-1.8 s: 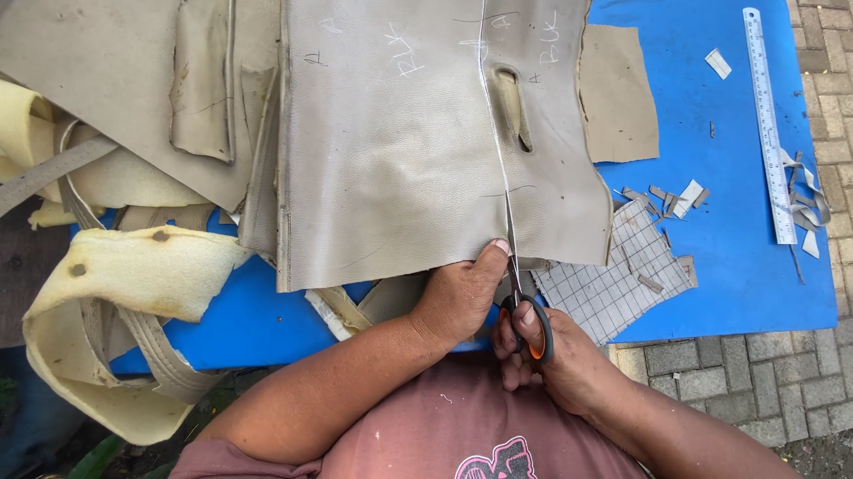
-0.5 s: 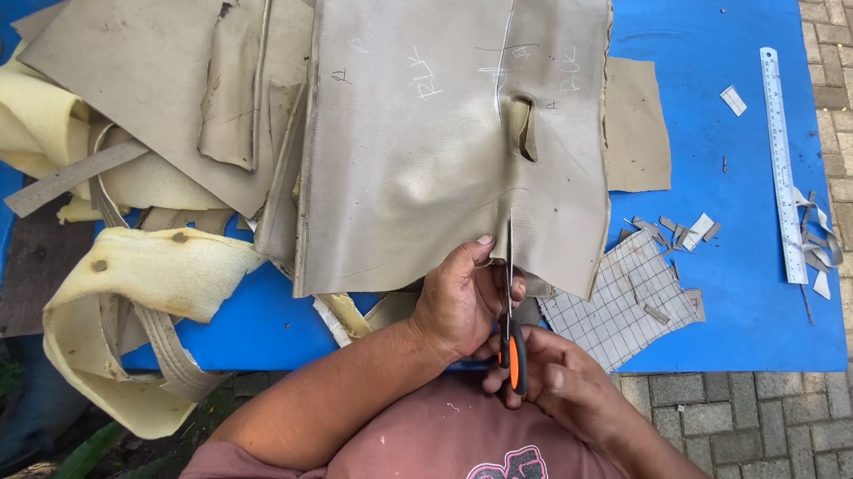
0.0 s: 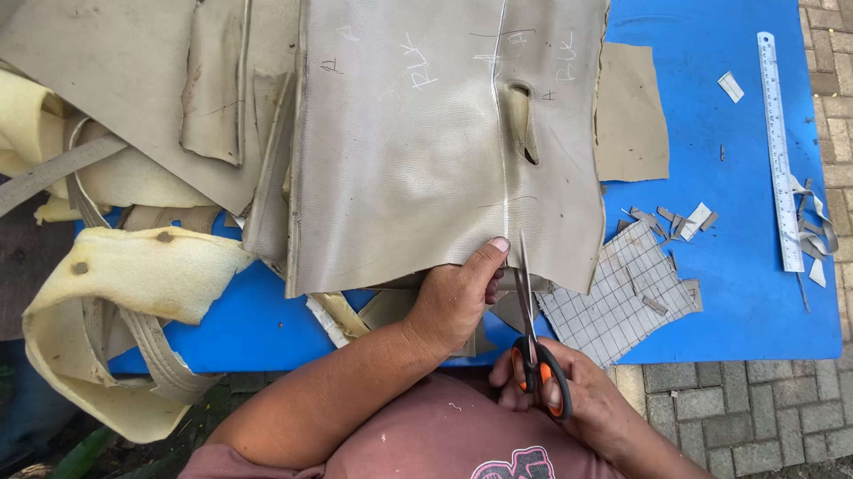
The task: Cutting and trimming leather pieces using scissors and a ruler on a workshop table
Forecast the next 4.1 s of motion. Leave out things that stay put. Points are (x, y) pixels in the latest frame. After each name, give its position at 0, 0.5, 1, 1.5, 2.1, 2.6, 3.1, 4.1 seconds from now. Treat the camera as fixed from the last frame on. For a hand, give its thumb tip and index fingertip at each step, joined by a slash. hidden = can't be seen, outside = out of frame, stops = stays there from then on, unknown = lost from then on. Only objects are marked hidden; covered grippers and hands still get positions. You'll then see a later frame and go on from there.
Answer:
orange and black scissors: (529, 330) (521, 315) (518, 311) (521, 301) (522, 281) (531, 278) (531, 277) (530, 271)
large grey leather panel with slots: (446, 133) (446, 149) (447, 150) (451, 148) (451, 146) (452, 146) (453, 146) (463, 141)
left hand: (497, 243)/(498, 274) (507, 266)/(494, 291) (512, 274)/(486, 306) (513, 280)/(511, 330) (510, 286)/(518, 330) (514, 291)/(512, 336) (501, 251)/(509, 290) (510, 223)/(515, 262)
right hand: (546, 382)/(507, 373) (531, 362)/(498, 365) (530, 350)/(506, 366) (535, 334)/(504, 355) (545, 319)/(507, 340) (557, 316)/(509, 340) (559, 309)/(517, 336) (549, 302)/(513, 331)

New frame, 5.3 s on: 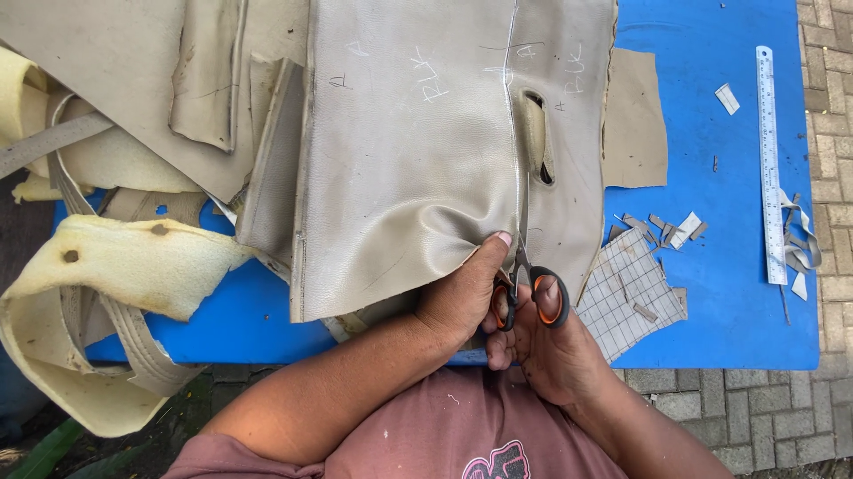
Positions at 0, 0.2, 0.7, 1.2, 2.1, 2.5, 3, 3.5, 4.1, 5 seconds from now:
orange and black scissors: (522, 259) (520, 256) (522, 254) (524, 249) (552, 298) (529, 264) (539, 250) (532, 243) (535, 240) (548, 255)
large grey leather panel with slots: (456, 140) (455, 139) (455, 140) (456, 140) (466, 137) (471, 137) (479, 139) (466, 139) (464, 140) (472, 130)
left hand: (502, 231)/(510, 298) (502, 234)/(505, 294) (501, 236)/(506, 293) (501, 239)/(505, 295) (522, 273)/(541, 310) (492, 202)/(510, 201) (525, 212)/(534, 274) (512, 217)/(514, 264) (516, 219)/(513, 262) (502, 218)/(513, 244)
right hand: (548, 287)/(498, 313) (547, 281)/(506, 301) (551, 281)/(499, 303) (550, 274)/(512, 292) (578, 304)/(524, 325) (558, 297)/(516, 310) (559, 278)/(508, 295) (557, 266)/(513, 293) (549, 265)/(509, 290) (583, 295)/(517, 309)

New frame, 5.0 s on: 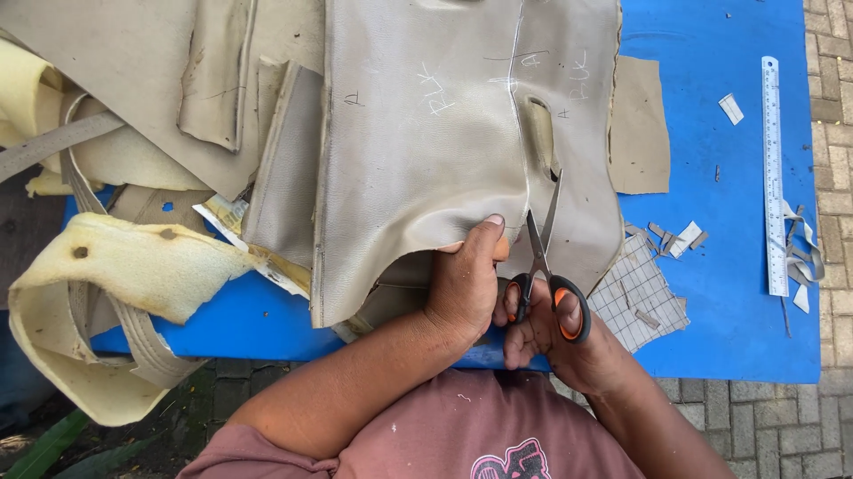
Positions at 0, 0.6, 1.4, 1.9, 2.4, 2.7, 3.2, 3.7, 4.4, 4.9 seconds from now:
orange and black scissors: (541, 262) (672, 266) (624, 390) (534, 229) (548, 225) (547, 251) (529, 279) (573, 214) (658, 187) (666, 101)
large grey leather panel with slots: (469, 138) outside (557, 94) (541, 100) (547, 97) (552, 100) (541, 105) (550, 104) (630, 108) (590, 108)
left hand: (498, 224)/(508, 250) outside (411, 170)/(412, 170) (455, 177)/(443, 163) (468, 186)/(464, 163) (441, 140)/(447, 142) (332, 96)/(330, 45) (367, 101)/(349, 51) (520, 163)/(508, 116) (536, 113)/(526, 104)
right hand: (574, 302)/(511, 315) (682, 338)/(610, 317) (680, 431)/(625, 422) (552, 242)/(542, 287) (574, 241)/(547, 281) (561, 290)/(539, 303) (547, 325)/(530, 325) (571, 249)/(601, 219) (628, 208)/(653, 206) (659, 129)/(689, 124)

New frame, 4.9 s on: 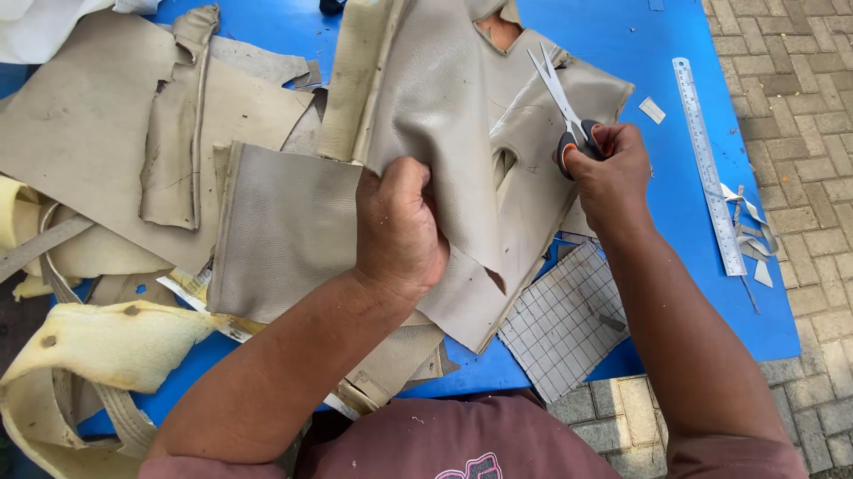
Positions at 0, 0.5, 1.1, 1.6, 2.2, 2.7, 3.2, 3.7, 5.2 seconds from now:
orange and black scissors: (570, 120) (570, 99) (570, 77) (587, 207) (578, 214) (578, 214) (578, 214) (578, 214) (571, 244)
large grey leather panel with slots: (480, 146) (600, 67) (589, 85) (604, 88) (587, 102) stops
small grey leather panel with orange back: (307, 237) (307, 237) (307, 237) (307, 237) (307, 237) (392, 268) (388, 263) (412, 146) (396, 262)
steel ruler: (708, 166) (708, 166) (708, 166) (708, 166) (708, 166) (705, 171) (558, 103) (497, 161) (497, 161)
black pen: hidden (542, 241) (542, 241) (542, 241) (616, 259) (733, 241) (656, 261) (674, 190) (574, 310)
left hand: (429, 160)/(420, 154) (555, 118)/(563, 105) (474, 144)/(459, 116) (492, 118)/(478, 107) (457, 182)/(462, 117) (435, 218)/(443, 206) (452, 207)/(471, 193) (332, 120)/(340, 104) (462, 205)/(464, 198)

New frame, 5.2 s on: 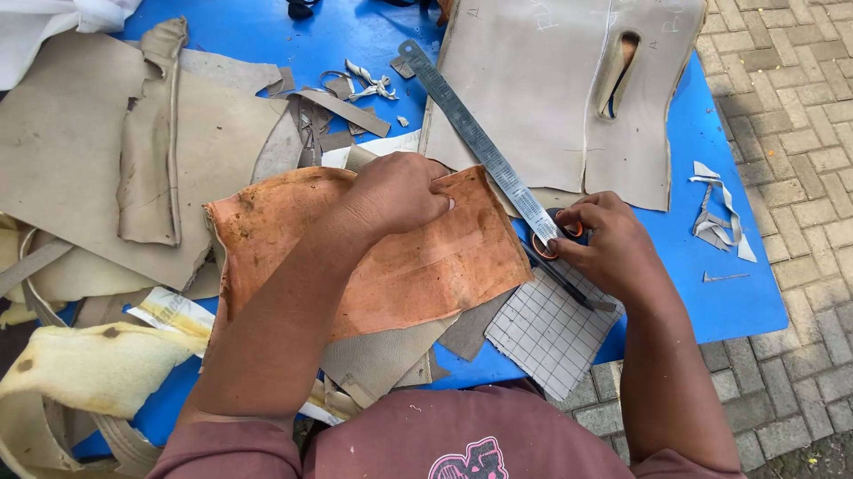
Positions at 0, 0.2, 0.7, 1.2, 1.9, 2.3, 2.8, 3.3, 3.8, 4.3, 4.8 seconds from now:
orange and black scissors: (552, 229) (548, 228) (537, 226) (618, 221) (509, 323) (531, 285) (538, 263) (523, 269) (517, 302) (508, 309) (530, 296)
small grey leather panel with orange back: (380, 259) (381, 259) (383, 258) (389, 243) (367, 197) (258, 73) (355, 261) (376, 265) (310, 225) (303, 275) (336, 259)
left hand: (441, 198)/(443, 191) (442, 197)/(447, 186) (445, 201)/(445, 198) (438, 174)/(396, 187) (349, 167)/(339, 184) (227, 98)/(233, 24) (169, 199)/(224, 179) (430, 179)/(418, 159) (245, 138)/(225, 157) (334, 175)/(307, 185) (325, 169)/(335, 165)
right hand: (553, 243)/(562, 219) (558, 237)/(562, 222) (543, 247)/(560, 233) (602, 262)/(605, 255) (503, 356)/(517, 330) (521, 323)/(519, 289) (529, 303)/(526, 277) (509, 303)/(523, 282) (513, 342)/(525, 322) (505, 342)/(516, 323) (527, 344)/(555, 323)

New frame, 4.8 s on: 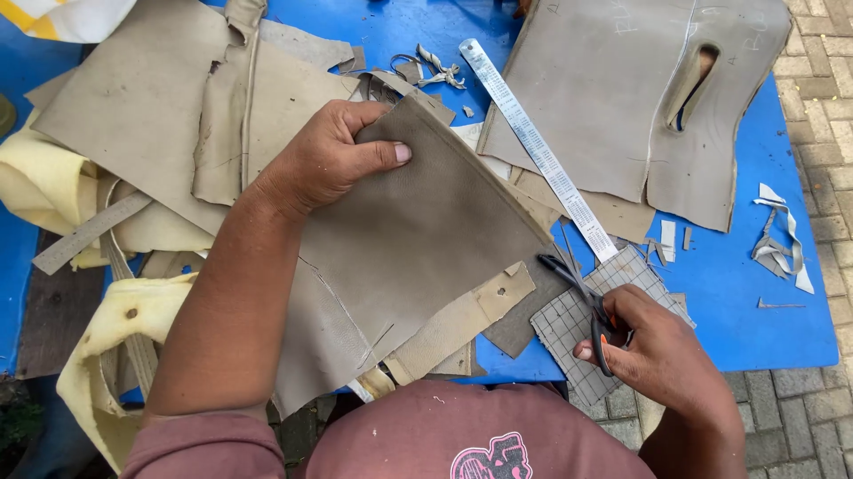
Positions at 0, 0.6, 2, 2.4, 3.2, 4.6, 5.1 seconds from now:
orange and black scissors: (588, 301) (584, 325) (552, 310) (540, 306) (524, 311) (537, 307) (541, 304)
small grey leather panel with orange back: (407, 239) (403, 243) (393, 243) (386, 247) (391, 231) (394, 239) (395, 240)
left hand: (408, 149)/(416, 147) (411, 149)/(410, 150) (557, 350)/(528, 348) (480, 289)/(481, 295) (501, 250)/(503, 278) (524, 272)/(528, 311) (527, 277)/(532, 315)
right hand: (574, 349)/(604, 331) (577, 368)/(596, 348) (572, 339)/(554, 359) (576, 336)/(533, 357) (540, 342)/(517, 358) (560, 337)/(523, 356) (560, 331)/(529, 356)

